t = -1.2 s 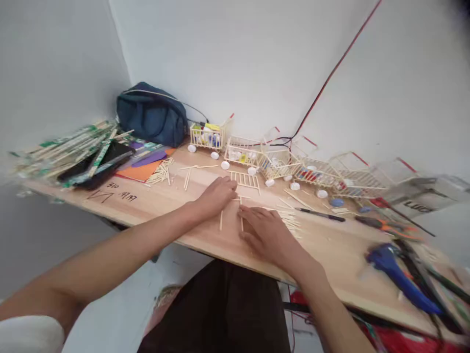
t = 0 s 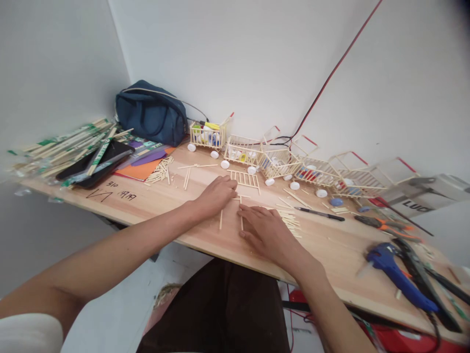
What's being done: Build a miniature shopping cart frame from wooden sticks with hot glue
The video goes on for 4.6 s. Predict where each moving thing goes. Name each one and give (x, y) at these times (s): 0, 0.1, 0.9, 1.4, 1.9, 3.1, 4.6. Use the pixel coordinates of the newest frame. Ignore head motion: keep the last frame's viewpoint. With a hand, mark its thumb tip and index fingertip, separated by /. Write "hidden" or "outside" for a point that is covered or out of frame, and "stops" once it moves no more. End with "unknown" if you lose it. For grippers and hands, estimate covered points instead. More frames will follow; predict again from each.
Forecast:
left hand: (236, 194)/(232, 201) (236, 194)/(233, 201) (237, 195)/(232, 201) (237, 196)/(232, 201) (237, 195)/(233, 201) (227, 188)/(230, 193) (228, 191)/(228, 195)
right hand: (243, 231)/(238, 214) (243, 231)/(238, 214) (243, 231)/(237, 214) (244, 231)/(237, 215) (243, 231)/(237, 214) (243, 231)/(237, 216) (257, 203)/(252, 197)

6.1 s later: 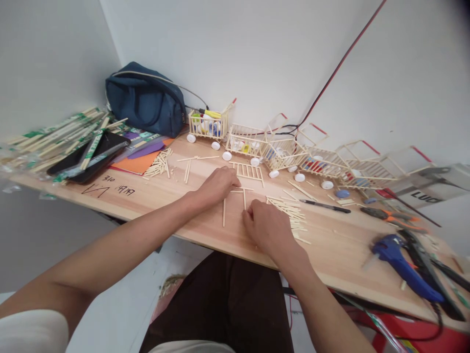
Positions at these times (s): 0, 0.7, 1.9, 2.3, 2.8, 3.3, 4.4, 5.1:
U-shaped wooden stick frame: (234, 205) (235, 206) (237, 205) (240, 203) (246, 191) (248, 191) (248, 195) (248, 197)
left hand: (234, 186)/(238, 192) (237, 186)/(237, 193) (233, 185)/(239, 190) (236, 182)/(243, 187) (239, 171)/(247, 172) (242, 171)/(249, 173) (242, 177)/(246, 178) (241, 178)/(246, 177)
right hand: (248, 211)/(250, 216) (250, 210)/(250, 215) (252, 214)/(251, 219) (257, 213)/(257, 218) (264, 200)/(262, 205) (266, 195)/(262, 198) stops

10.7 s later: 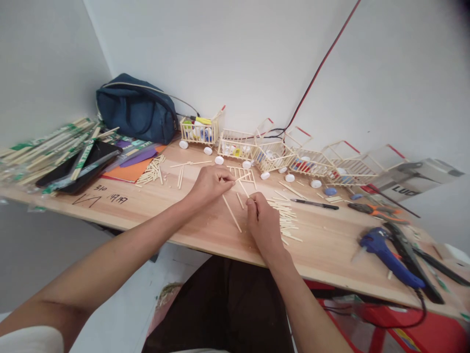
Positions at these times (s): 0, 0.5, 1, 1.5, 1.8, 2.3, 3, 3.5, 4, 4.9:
left hand: (231, 182)/(236, 186) (231, 183)/(236, 186) (231, 182)/(236, 185) (231, 183)/(236, 186) (231, 183)/(235, 185) (237, 174)/(231, 186) (235, 182)/(235, 182) (233, 184)/(235, 182) (232, 185)/(234, 184) (232, 189)/(232, 192)

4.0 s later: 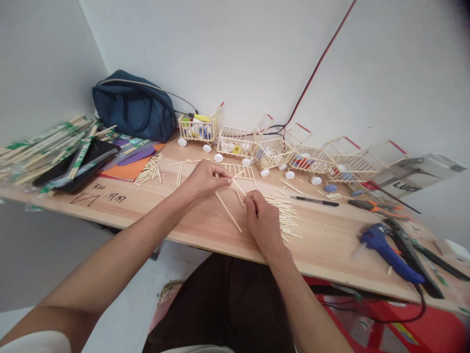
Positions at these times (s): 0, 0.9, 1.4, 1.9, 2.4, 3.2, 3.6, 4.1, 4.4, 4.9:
U-shaped wooden stick frame: (236, 201) (238, 201) (237, 203) (234, 201) (224, 198) (222, 192) (223, 201) (207, 203) (214, 204) (217, 207)
left hand: (231, 182)/(233, 181) (232, 186)/(231, 189) (226, 191)/(228, 190) (222, 190)/(224, 187) (210, 193)/(207, 186) (209, 194)/(203, 184) (208, 203)/(203, 192) (195, 205)/(188, 195) (199, 204)/(196, 194) (191, 199)/(196, 191)
right hand: (248, 198)/(244, 205) (250, 197)/(245, 204) (261, 193)/(250, 198) (274, 192)/(263, 192) (258, 212)/(257, 207) (259, 207)/(255, 202) (256, 205)/(251, 206) (243, 198)/(243, 203) (249, 200)/(249, 207) (245, 203)/(246, 210)

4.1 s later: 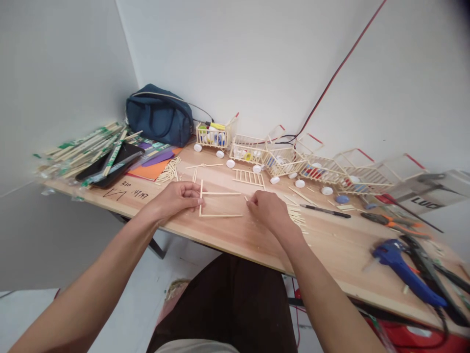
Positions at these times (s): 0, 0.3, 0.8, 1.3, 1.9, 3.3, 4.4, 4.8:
U-shaped wooden stick frame: (221, 204) (226, 206) (229, 209) stops
short wooden stick: (247, 200) (252, 201) (250, 208) stops
left hand: (210, 205)/(203, 196) (213, 205)/(210, 195) (206, 200)/(210, 193) (227, 207)/(228, 198) (241, 225)/(238, 217) (244, 220)/(241, 215) (238, 215)/(238, 205) (247, 219)/(243, 210)
right hand: (254, 202)/(253, 207) (259, 205)/(259, 212) (255, 207)/(255, 214) (256, 209)/(256, 217) (253, 208)/(253, 216) (252, 209)/(253, 217) (266, 210)/(259, 210) (259, 213)/(251, 215)

